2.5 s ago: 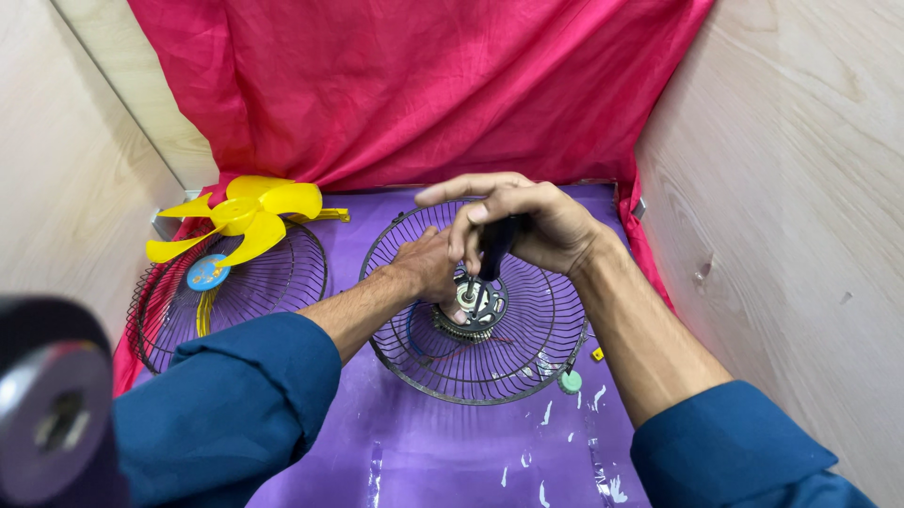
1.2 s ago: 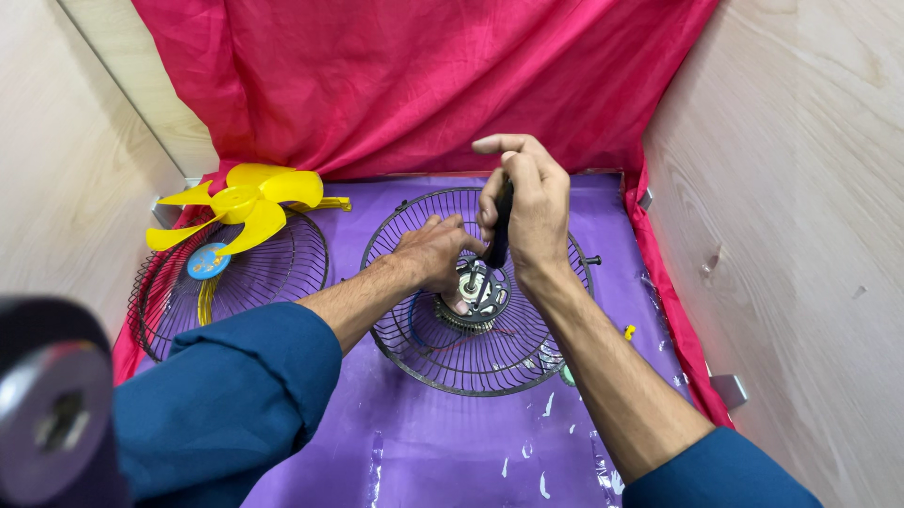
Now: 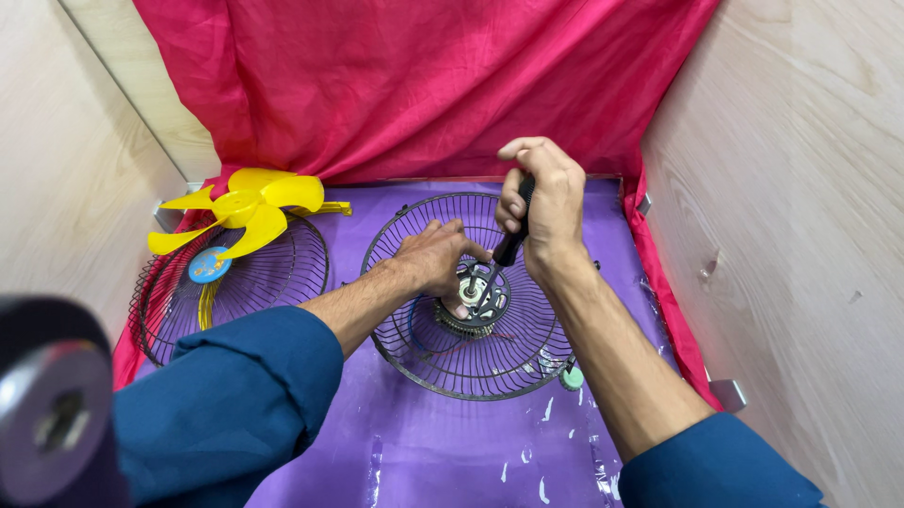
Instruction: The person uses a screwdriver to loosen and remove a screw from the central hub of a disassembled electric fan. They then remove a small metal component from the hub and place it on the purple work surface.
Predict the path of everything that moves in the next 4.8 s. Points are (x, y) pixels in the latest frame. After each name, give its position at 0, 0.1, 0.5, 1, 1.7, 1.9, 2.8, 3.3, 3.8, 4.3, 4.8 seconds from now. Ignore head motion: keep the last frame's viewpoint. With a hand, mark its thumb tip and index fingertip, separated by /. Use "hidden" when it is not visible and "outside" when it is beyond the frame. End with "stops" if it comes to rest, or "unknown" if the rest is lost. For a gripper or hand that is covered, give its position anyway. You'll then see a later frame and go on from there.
black-handled screwdriver: (507, 248) (506, 248) (501, 254) (489, 249) (495, 244) (496, 246) (490, 246) (493, 243) (494, 250) (499, 246) (494, 255)
right hand: (527, 152)/(502, 154) (530, 148)/(505, 151) (494, 192)/(445, 190) (478, 155)/(449, 168) (504, 137)/(478, 141) (485, 170)/(447, 154) (478, 163)/(428, 163) (493, 159)/(467, 132) (510, 137)/(485, 136) (504, 147)/(480, 143) (474, 202)/(431, 202)

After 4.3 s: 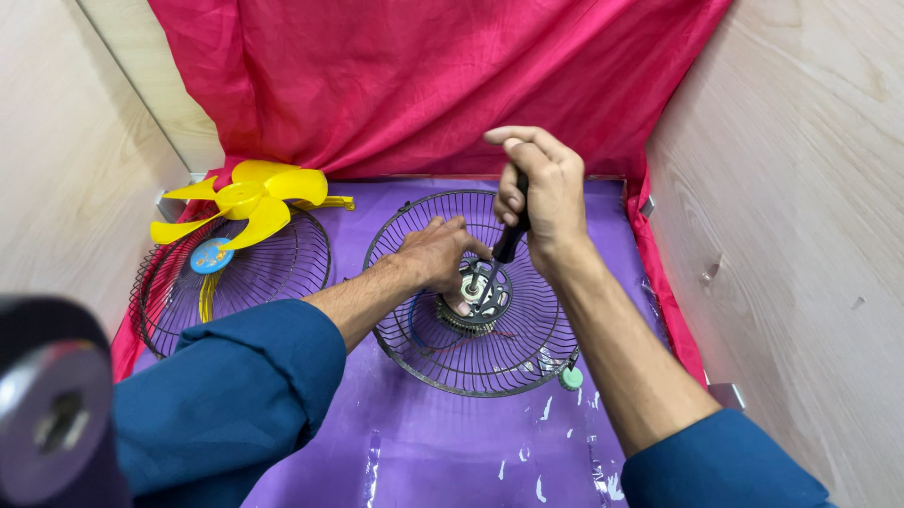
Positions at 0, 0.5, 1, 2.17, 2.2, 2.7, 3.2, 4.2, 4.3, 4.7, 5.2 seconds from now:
black-handled screwdriver: (506, 246) (502, 254) (491, 250) (492, 256) (490, 256) (498, 246) (506, 251) (497, 243) (496, 246) (498, 245) (530, 247)
right hand: (514, 146)/(489, 142) (483, 200)/(439, 199) (476, 158)/(451, 162) (505, 137)/(484, 170) (499, 137)/(478, 171) (497, 152)/(469, 161) (489, 197)/(450, 214) (488, 142)/(457, 159) (507, 133)/(481, 151) (481, 188)/(440, 169) (563, 143)/(535, 149)

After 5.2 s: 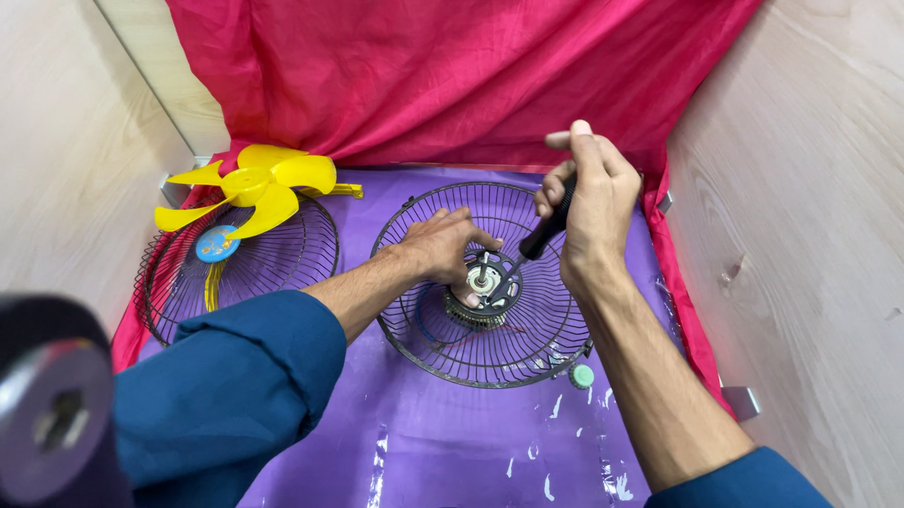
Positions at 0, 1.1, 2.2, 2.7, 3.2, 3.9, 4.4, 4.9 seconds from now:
black-handled screwdriver: (538, 240) (504, 245) (498, 255) (492, 249) (493, 255) stops
right hand: (576, 131)/(547, 137) (480, 158)/(438, 167) (453, 212)/(406, 211) (464, 171)/(431, 172) (482, 160)/(454, 158) (473, 169)/(448, 179) (463, 194)/(445, 212) (459, 171)/(436, 185)

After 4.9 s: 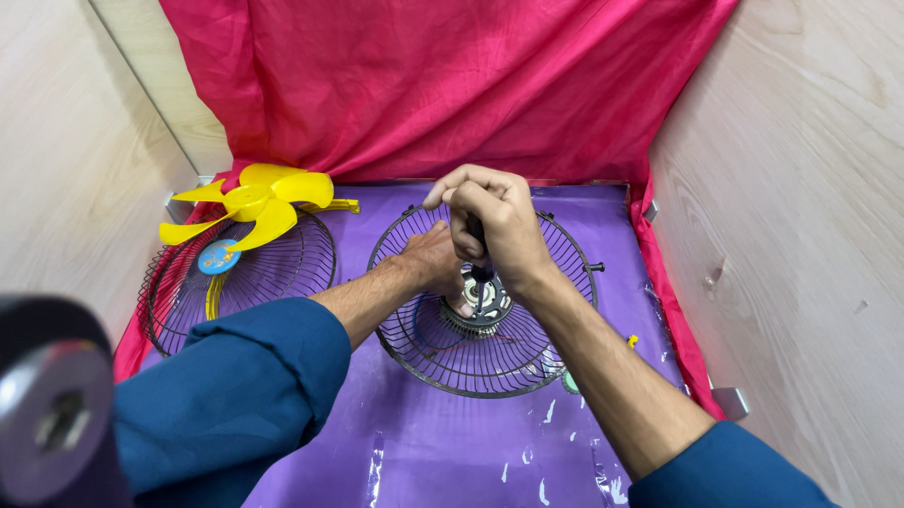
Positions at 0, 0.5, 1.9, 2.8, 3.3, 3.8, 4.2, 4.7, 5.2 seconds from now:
black-handled screwdriver: (482, 265) (535, 213) (588, 289) (580, 305) stops
small metal screw: hidden hidden hidden hidden hidden hidden hidden (633, 252) (541, 226)
left hand: (466, 321)/(481, 267) (465, 320)/(490, 256) (463, 324)/(493, 259) (453, 324)/(494, 261) (454, 324)/(494, 261) (455, 324)/(495, 261) (455, 325)/(498, 262) (456, 320)/(493, 247) (453, 317)/(491, 246)
right hand: (455, 187)/(433, 201) (567, 134)/(561, 114) (578, 274)/(598, 242) (589, 298)/(578, 292) (533, 369)/(545, 377) (546, 373)/(553, 382) (538, 371)/(538, 373) (632, 255)/(626, 254) (546, 230)/(550, 223)

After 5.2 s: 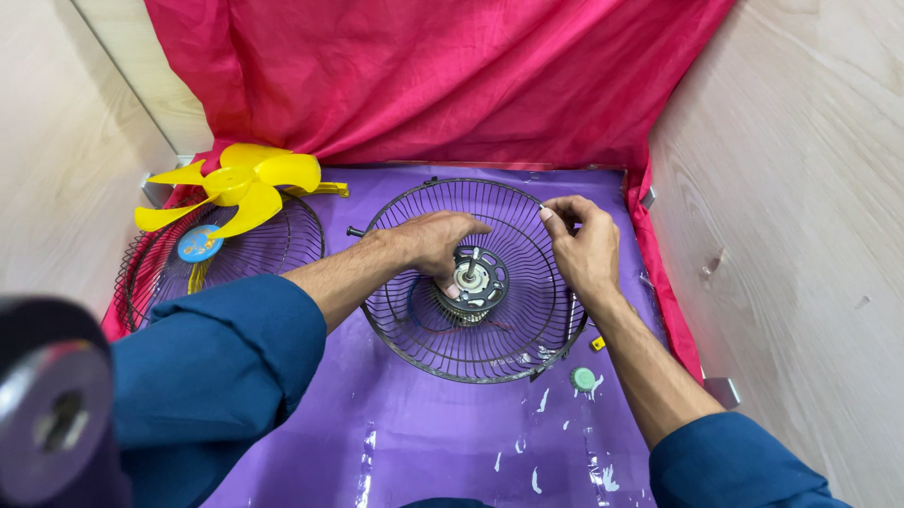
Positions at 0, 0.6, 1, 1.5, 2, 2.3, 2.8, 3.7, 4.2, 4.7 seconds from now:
small metal screw: (540, 207) (486, 238) (483, 240) (476, 236) (482, 227) hidden hidden hidden hidden (543, 182)
left hand: (448, 299)/(488, 227) (457, 300)/(480, 230) (458, 301)/(478, 233) (472, 297)/(475, 237) (478, 280)/(485, 225) (477, 269)/(512, 228) (473, 259)/(460, 246) (495, 295)/(470, 231) (498, 295)/(473, 229) (481, 302)/(491, 239)
right hand: (544, 211)/(548, 205) (495, 244)/(493, 238) (488, 240)/(487, 240) (480, 237)/(484, 234) (489, 226)/(498, 226) (524, 197)/(538, 199) (537, 215)/(553, 225) (510, 189)/(526, 192) (494, 184)/(511, 186) (551, 163)/(553, 174)

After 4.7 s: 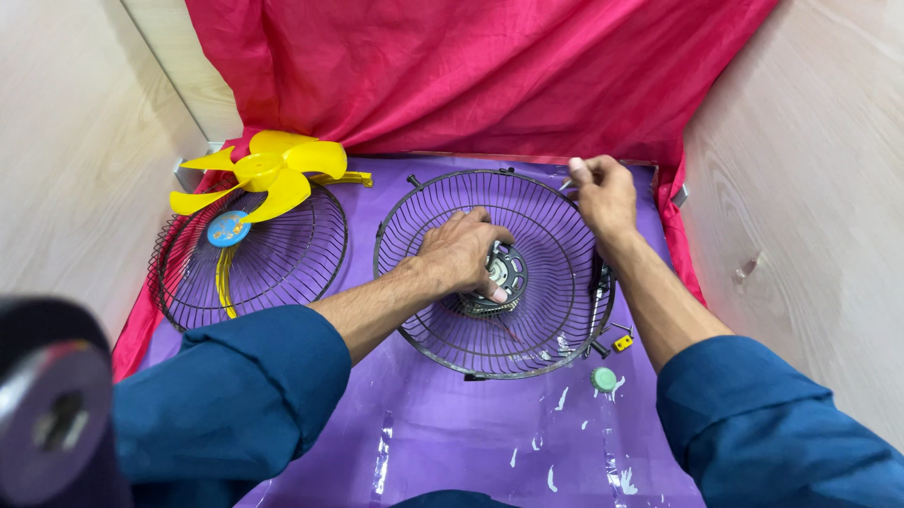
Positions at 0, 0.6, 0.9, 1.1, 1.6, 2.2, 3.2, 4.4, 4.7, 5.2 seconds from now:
small metal screw: (565, 183) hidden hidden hidden hidden (620, 225) (507, 277) (514, 273) (506, 276) (507, 279)
left hand: (498, 309)/(510, 243) (488, 326)/(525, 250) (494, 324)/(517, 238) (505, 317)/(505, 233) (496, 324)/(511, 240) stops
right hand: (574, 165)/(576, 175) (567, 254)/(547, 264) (559, 273)/(550, 283) (562, 269)/(550, 285) (559, 269)/(544, 284) (628, 216)/(624, 229) (514, 278)/(517, 270) (517, 274)/(520, 260) (513, 277)/(516, 266) (505, 283)/(525, 275)

